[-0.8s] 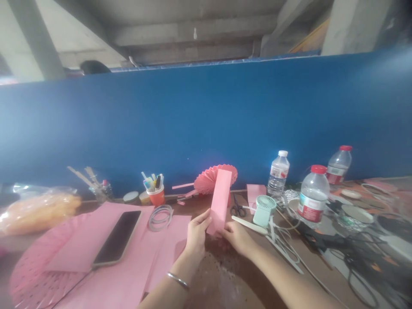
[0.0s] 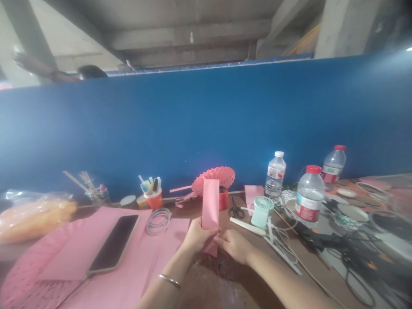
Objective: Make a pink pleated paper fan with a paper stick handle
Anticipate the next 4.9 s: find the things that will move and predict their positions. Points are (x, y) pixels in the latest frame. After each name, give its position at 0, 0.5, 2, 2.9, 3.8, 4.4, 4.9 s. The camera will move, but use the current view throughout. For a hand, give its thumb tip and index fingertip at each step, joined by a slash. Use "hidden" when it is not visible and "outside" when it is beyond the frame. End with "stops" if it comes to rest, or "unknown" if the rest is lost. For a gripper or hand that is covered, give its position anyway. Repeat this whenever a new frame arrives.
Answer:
folded pink paper strip: (210, 215) (222, 223) (222, 235) (225, 234) (233, 237) (223, 221) (225, 228)
left hand: (218, 229)/(216, 225) (225, 246)/(225, 232) (229, 250)/(220, 253) (231, 236)/(227, 245) (234, 239)/(232, 256) (222, 223)/(222, 240) (228, 228)/(229, 239)
right hand: (213, 238)/(223, 255) (225, 225)/(238, 238) unknown

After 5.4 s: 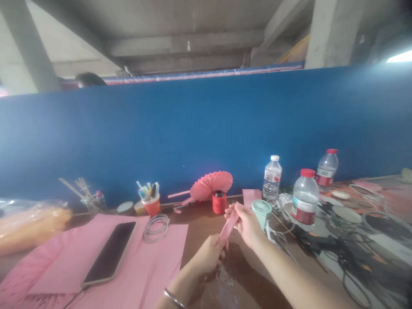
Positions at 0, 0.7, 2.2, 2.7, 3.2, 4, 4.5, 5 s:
folded pink paper strip: (226, 232) (225, 238) (229, 237) (226, 236) (225, 250) (220, 258) stops
left hand: (225, 233)/(226, 249) (228, 231)/(230, 246) (232, 233)/(236, 247) (230, 233)/(230, 245) (225, 229)/(236, 239) (222, 224)/(229, 228) (223, 228)/(226, 231) (220, 226)/(221, 232)
right hand: (237, 203)/(232, 206) (231, 206)/(227, 212) (232, 207)/(228, 212) (230, 208)/(224, 211) (227, 210)/(225, 213) (221, 217)/(217, 221) (221, 221)/(222, 223) (220, 222)/(224, 224)

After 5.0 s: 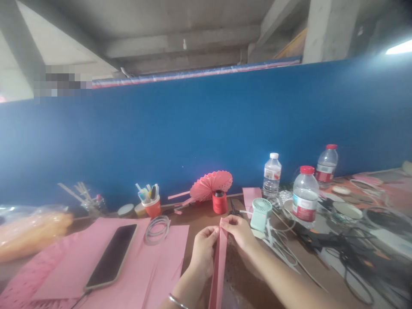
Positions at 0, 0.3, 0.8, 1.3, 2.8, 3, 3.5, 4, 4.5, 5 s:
folded pink paper strip: (220, 261) (220, 259) (219, 261) (215, 261) (238, 235) (241, 227) (229, 213) (236, 221) (227, 246) (226, 242)
left hand: (220, 227)/(222, 232) (220, 228)/(220, 225) (223, 232)/(222, 225) (221, 231)/(222, 226) (232, 244)/(232, 244) (231, 243)/(231, 244) (218, 231)/(218, 233) (221, 239)/(220, 239) (232, 244)/(233, 250) (230, 245)/(226, 255)
right hand: (220, 222)/(224, 225) (219, 223)/(224, 227) (221, 223)/(227, 228) (222, 222)/(222, 227) (246, 199)/(249, 202) (254, 194)/(257, 197) (218, 229)/(220, 232) (248, 196)/(251, 201) (231, 208)/(235, 219) (237, 205)/(242, 221)

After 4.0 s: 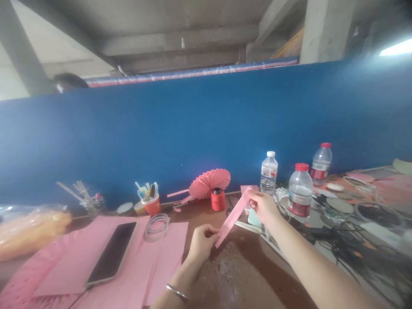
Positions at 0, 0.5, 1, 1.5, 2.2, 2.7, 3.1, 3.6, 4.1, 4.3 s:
folded pink paper strip: (234, 217) (225, 241) (224, 237) (222, 228) (237, 215) (238, 217) (241, 217) (234, 215) (232, 218) (234, 219)
left hand: (220, 234)/(219, 235) (230, 239)/(231, 245) (228, 240)/(224, 249) (225, 235)/(224, 244) (220, 228)/(221, 239) (218, 228)/(220, 233) (215, 229)/(216, 229) (223, 232)/(224, 242) (223, 231)/(220, 245) (224, 233)/(220, 245)
right hand: (245, 193)/(248, 198) (229, 205)/(233, 216) (235, 202)/(240, 217) (224, 215)/(229, 230) (224, 221)/(226, 229) (222, 224)/(224, 231) (224, 224)/(225, 229) (225, 219)/(226, 233) (238, 205)/(241, 220) (250, 197)/(250, 211)

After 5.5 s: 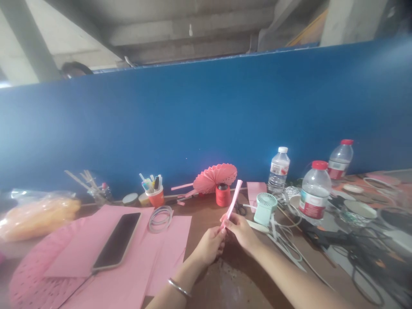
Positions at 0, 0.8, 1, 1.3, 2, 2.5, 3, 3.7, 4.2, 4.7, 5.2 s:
folded pink paper strip: (231, 209) (239, 208) (234, 206) (237, 208) (236, 207) (236, 209) (241, 208) (244, 209) (235, 211) (233, 216) (226, 213)
left hand: (226, 227)/(222, 237) (224, 224)/(224, 223) (219, 223)/(221, 220) (220, 225)/(222, 222) (220, 226)/(223, 224) (221, 227)/(224, 225) (225, 225)/(225, 227) (222, 224)/(219, 228) (221, 224)/(218, 228) (226, 231)/(224, 236) (222, 223)/(226, 234)
right hand: (223, 219)/(222, 221) (226, 216)/(225, 218) (224, 220)/(222, 215) (223, 220)/(221, 218) (223, 220)/(222, 219) (223, 220)/(224, 224) (229, 214)/(229, 220) (226, 216)/(226, 221) (229, 212)/(230, 216) (230, 213)/(233, 218) (224, 218)/(221, 215)

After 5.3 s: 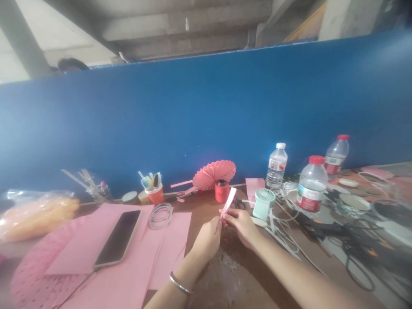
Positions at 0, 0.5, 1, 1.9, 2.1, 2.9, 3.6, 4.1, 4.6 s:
folded pink paper strip: (226, 208) (225, 210) (226, 211) (219, 227) (218, 228) (225, 213) (231, 226) (215, 224) (224, 232)
left hand: (221, 220)/(227, 228) (220, 222)/(225, 228) (222, 217)/(223, 236) (225, 216)/(229, 225) (224, 215)/(227, 224) (226, 224)/(230, 231) (221, 219)/(223, 224) (204, 216)/(190, 204) (218, 230)/(220, 232)
right hand: (223, 215)/(219, 212) (221, 217)/(219, 215) (226, 211)/(223, 210) (227, 207)/(227, 216) (230, 203)/(228, 213) (230, 204)/(228, 210) (224, 216)/(231, 225) (224, 227)/(224, 230) (230, 226)/(228, 229)

